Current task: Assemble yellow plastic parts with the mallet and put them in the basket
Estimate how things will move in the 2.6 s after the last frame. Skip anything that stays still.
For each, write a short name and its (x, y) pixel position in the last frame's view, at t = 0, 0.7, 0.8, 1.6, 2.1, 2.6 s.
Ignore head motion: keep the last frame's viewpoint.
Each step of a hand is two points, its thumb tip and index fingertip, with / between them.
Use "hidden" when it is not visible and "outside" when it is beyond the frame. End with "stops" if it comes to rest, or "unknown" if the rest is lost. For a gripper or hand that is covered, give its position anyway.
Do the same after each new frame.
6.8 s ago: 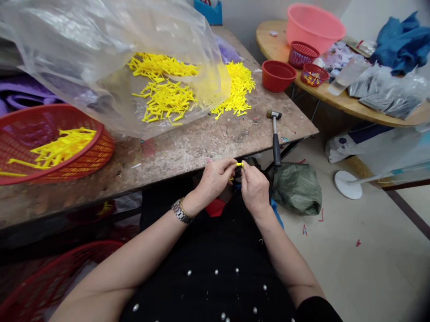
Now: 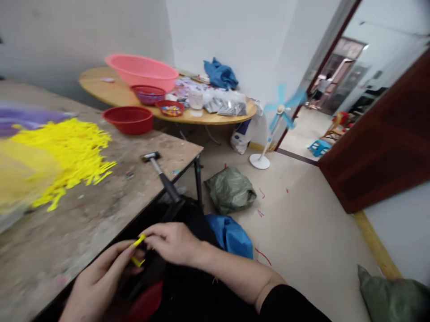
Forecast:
left hand: (143, 246)/(143, 247) (133, 246)/(142, 248) (132, 247)/(141, 249) (134, 247)/(142, 251) (138, 248)/(146, 254) (144, 243)/(149, 247)
right hand: (146, 241)/(136, 239) (146, 243)/(136, 243) (146, 243)/(135, 244) (149, 241)/(137, 239) (153, 241)/(145, 237) (156, 238)/(145, 237)

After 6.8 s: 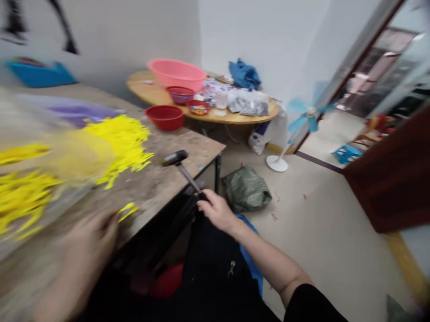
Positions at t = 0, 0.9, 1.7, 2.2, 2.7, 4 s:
mallet with black handle: (191, 180) (165, 205) (157, 205) (165, 197) (161, 198) (188, 181)
right hand: (199, 203)/(195, 198) (184, 217)/(178, 205) (183, 214)/(175, 199) (185, 212)/(177, 197) (186, 214)/(176, 198) (186, 187)/(187, 176)

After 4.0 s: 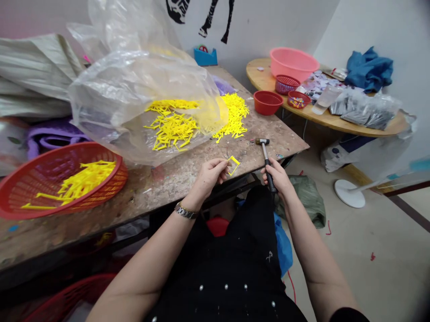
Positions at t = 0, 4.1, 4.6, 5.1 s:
right hand: (265, 166)/(266, 157) (244, 218)/(242, 216) (242, 218)/(239, 216) (245, 220)/(238, 219)

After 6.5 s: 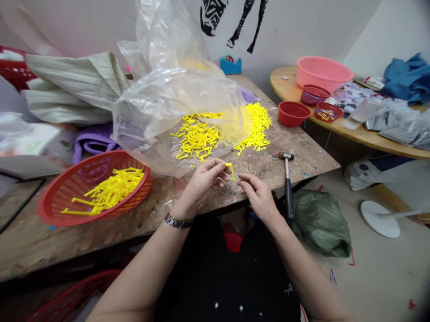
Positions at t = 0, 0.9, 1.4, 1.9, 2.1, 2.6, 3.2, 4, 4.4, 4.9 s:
mallet with black handle: (288, 182) (288, 182) (288, 182) (288, 182) (288, 182) (288, 182) (288, 182) (289, 177) (299, 165) (301, 166)
bent yellow plastic part: (230, 168) (236, 173) (230, 176) (232, 176) (233, 177) (232, 176) (244, 189) (252, 195) (255, 196) (269, 208)
thin yellow plastic stick: hidden hidden hidden hidden hidden hidden (255, 183) (256, 187) (259, 189) (272, 196)
left hand: (230, 165)/(227, 170) (237, 177)/(239, 179) (231, 174)/(232, 179) (232, 178)/(234, 184) (232, 178)/(234, 184) (233, 177)/(234, 183) (247, 188)/(248, 191) (252, 195)/(251, 202) (254, 196)/(255, 203) (268, 208)/(268, 216)
right hand: (241, 183)/(236, 178) (240, 188)/(235, 191) (271, 156)/(267, 156) (267, 147)/(264, 149) (267, 146)/(264, 148) (267, 149)/(264, 150) (265, 180)/(258, 184) (289, 196)/(290, 182) (310, 180)/(308, 173) (271, 199)/(266, 196)

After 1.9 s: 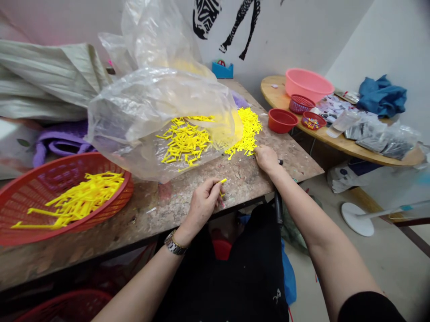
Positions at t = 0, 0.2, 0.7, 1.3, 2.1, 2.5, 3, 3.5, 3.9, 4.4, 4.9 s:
mallet with black handle: (278, 199) (278, 199) (278, 199) (278, 199) (279, 183) (288, 171) stops
bent yellow plastic part: (222, 182) (223, 183) (223, 182) (235, 195) (242, 201) (245, 203) (260, 215) (262, 217) (255, 207) stops
thin yellow plastic stick: hidden hidden hidden (246, 189) (247, 193) (250, 195) (263, 202) (268, 199) (266, 203) (260, 207) (261, 208)
left hand: (222, 184)/(224, 190) (222, 184)/(225, 190) (224, 183)/(224, 189) (238, 195)/(239, 197) (243, 201)/(242, 208) (245, 203)/(245, 210) (259, 214)/(259, 222) (261, 217)/(262, 222) (254, 208)/(254, 215) (256, 211)/(257, 217) (256, 212)/(256, 218)
right hand: (258, 153)/(255, 155) (258, 152)/(255, 153) (258, 155)/(255, 156) (255, 186)/(248, 190) (279, 202)/(279, 188) (298, 186)/(296, 179) (262, 205)/(256, 203) (268, 201)/(263, 201) (267, 209)/(262, 205) (264, 213)/(256, 207) (265, 215)/(257, 208)

